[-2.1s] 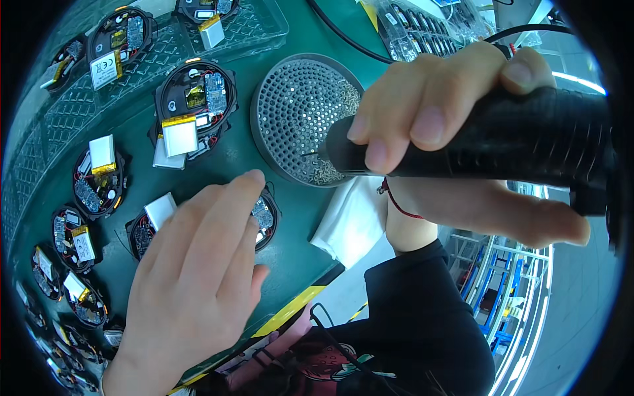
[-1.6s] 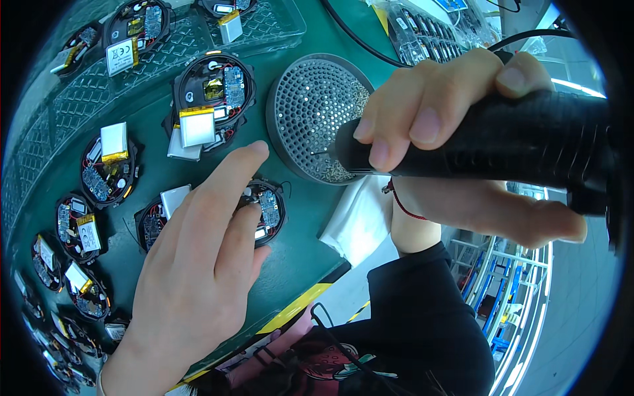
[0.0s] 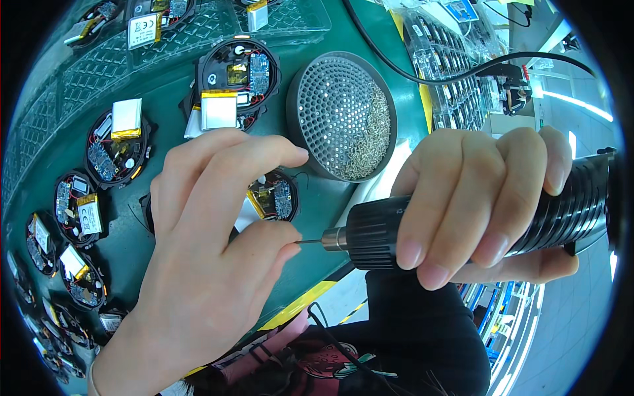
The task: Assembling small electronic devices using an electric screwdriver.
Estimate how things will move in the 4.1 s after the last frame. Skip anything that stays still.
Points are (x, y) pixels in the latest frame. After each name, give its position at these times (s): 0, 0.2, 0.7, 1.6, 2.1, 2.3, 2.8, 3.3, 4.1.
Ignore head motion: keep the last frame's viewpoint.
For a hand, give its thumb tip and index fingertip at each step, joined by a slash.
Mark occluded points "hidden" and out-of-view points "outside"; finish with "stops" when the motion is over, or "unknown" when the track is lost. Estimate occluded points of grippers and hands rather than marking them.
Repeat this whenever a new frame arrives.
black electric screwdriver: (477, 220) (472, 223) (460, 235) (479, 132) (463, 179) (457, 192) (452, 244) (472, 190) (502, 133)
round black device with battery: (266, 201) (266, 201) (271, 205) (251, 201) (258, 205) (262, 207) (267, 206) (279, 203) (176, 106)
left hand: (278, 253)/(276, 240) (283, 251)/(276, 220) (262, 237)/(275, 169) (253, 245)/(249, 213) (256, 250)/(259, 207) (255, 249)/(258, 206) (262, 246)/(263, 198) (270, 246)/(273, 201) (189, 240)/(168, 204)
right hand: (569, 277)/(554, 178) (568, 286)/(554, 186) (509, 348)/(555, 213) (553, 249)/(537, 80) (544, 277)/(553, 138) (533, 305)/(546, 135) (503, 363)/(592, 195) (538, 297)/(553, 124) (563, 244)/(550, 73)

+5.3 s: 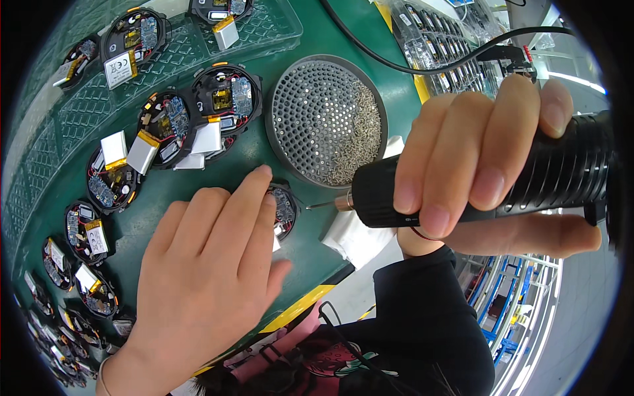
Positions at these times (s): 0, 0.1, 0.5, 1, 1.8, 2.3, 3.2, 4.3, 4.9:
black electric screwdriver: (485, 178) (481, 170) (462, 192) (434, 222) (451, 226) (444, 237) (436, 256) (482, 131) (478, 148)
round black device with battery: (272, 211) (274, 202) (287, 205) (281, 203) (264, 204) (261, 211) (266, 213) (264, 214) (260, 211)
left hand: (258, 259)/(266, 210) (259, 249)/(267, 200) (268, 244)/(284, 206) (264, 244)/(272, 203) (260, 259)/(266, 217) (256, 269)/(262, 226) (260, 271)/(269, 229) (258, 256)/(264, 215) (254, 251)/(265, 206)
right hand: (569, 269)/(556, 121) (568, 268)/(552, 119) (557, 290)/(542, 132) (498, 347)/(511, 170) (539, 312)/(538, 186) (523, 342)/(538, 207) (503, 360)/(525, 234) (559, 256)/(535, 67) (553, 285)/(558, 98)

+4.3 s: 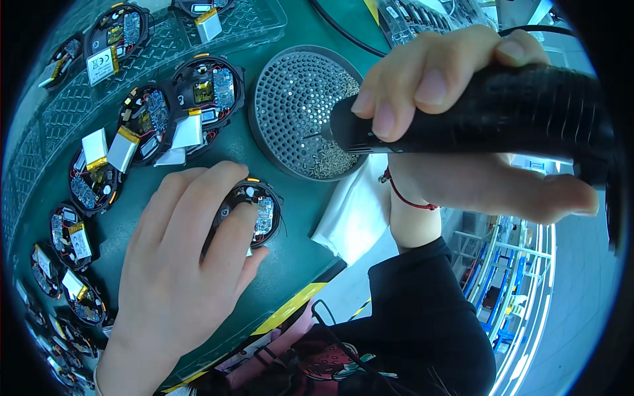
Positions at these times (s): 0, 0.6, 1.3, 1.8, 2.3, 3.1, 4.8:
black electric screwdriver: (475, 115) (472, 132) (427, 269) (437, 263) (479, 118) (458, 172) (476, 97)
round black device with battery: (248, 213) (244, 210) (243, 209) (246, 207) (249, 209) (248, 207) (170, 210)
left hand: (244, 257)/(247, 214) (240, 253)/(247, 204) (241, 247)/(244, 202) (242, 244)/(249, 201) (246, 248)/(247, 202) (244, 246)/(240, 205) (195, 263)/(169, 215)
right hand: (559, 244)/(529, 40) (556, 273)/(556, 72) (473, 361)/(512, 263) (507, 376)/(559, 275) (554, 242)/(534, 43) (542, 285)/(536, 110) (573, 199)/(535, 30)

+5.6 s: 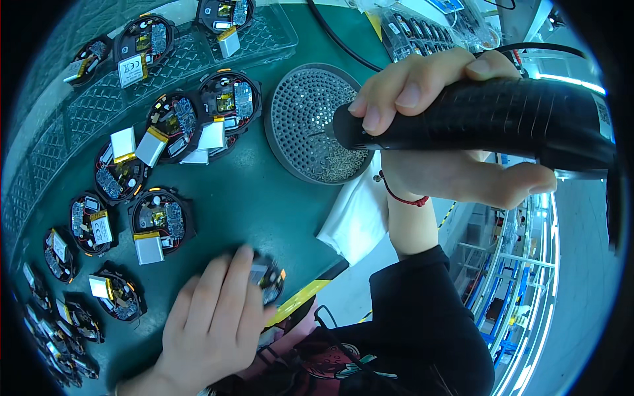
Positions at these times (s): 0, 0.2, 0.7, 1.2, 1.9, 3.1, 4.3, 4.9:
black electric screwdriver: (480, 119) (488, 121) (470, 127) (462, 193) (429, 219) (438, 202) (433, 214) (389, 267)
round black device with battery: (258, 279) (275, 214) (273, 216) (267, 205) (266, 204) (269, 205) (273, 205) (267, 204)
left hand: (257, 307)/(243, 282) (274, 255)/(265, 225) (268, 265)/(283, 227) (256, 243)/(272, 205) (260, 248)/(270, 215) (270, 237)/(277, 210) (280, 246)/(279, 213) (277, 241)/(268, 218)
right hand: (548, 231)/(503, 63) (547, 240)/(515, 66) (540, 247)/(514, 62) (542, 288)/(534, 137) (506, 324)/(508, 171) (540, 290)/(511, 164) (520, 318)/(501, 163) (417, 334)/(431, 268)

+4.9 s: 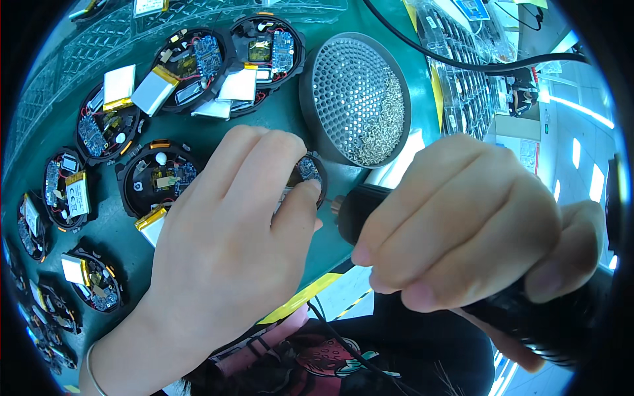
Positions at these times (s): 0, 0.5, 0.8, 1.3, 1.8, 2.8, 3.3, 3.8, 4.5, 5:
black electric screwdriver: (475, 267) (524, 154) (521, 142) (521, 146) (509, 203) (517, 146) (532, 128) (510, 165) (506, 168) (507, 172)
left hand: (298, 227)/(296, 199) (287, 230)/(308, 192) (284, 227)/(303, 189) (278, 226)/(307, 170) (279, 227)/(299, 175) (278, 224)/(298, 173) (279, 224)/(300, 171) (282, 221)/(297, 176) (296, 211)/(305, 180) (304, 208)/(316, 195)
right hand: (483, 338)/(544, 267) (564, 271)/(586, 121) (562, 267)/(580, 90) (556, 275)/(584, 89) (547, 312)/(583, 172) (576, 231)/(575, 112) (564, 266)/(530, 67) (562, 280)/(581, 122) (573, 253)/(568, 121) (591, 241)/(574, 134)

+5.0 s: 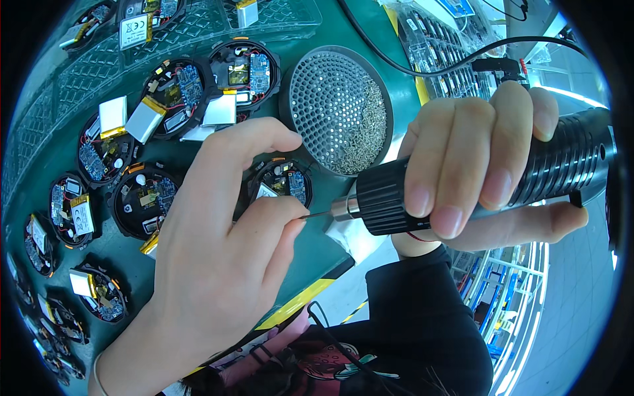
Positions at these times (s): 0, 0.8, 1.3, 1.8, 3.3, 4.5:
black electric screwdriver: (480, 176) (476, 189) (471, 179) (463, 178) (499, 123) (503, 106)
round black device with battery: (278, 188) (286, 193) (282, 190) (284, 188) (284, 186) (261, 161)
left hand: (283, 222)/(292, 210) (291, 236)/(283, 162) (284, 231)/(291, 161) (287, 229)/(290, 160) (283, 229)/(288, 162) (171, 316)/(109, 263)
right hand: (580, 239)/(549, 130) (536, 313)/(553, 135) (541, 308)/(550, 132) (532, 334)/(524, 120) (579, 197)/(543, 69) (576, 169)/(533, 72)

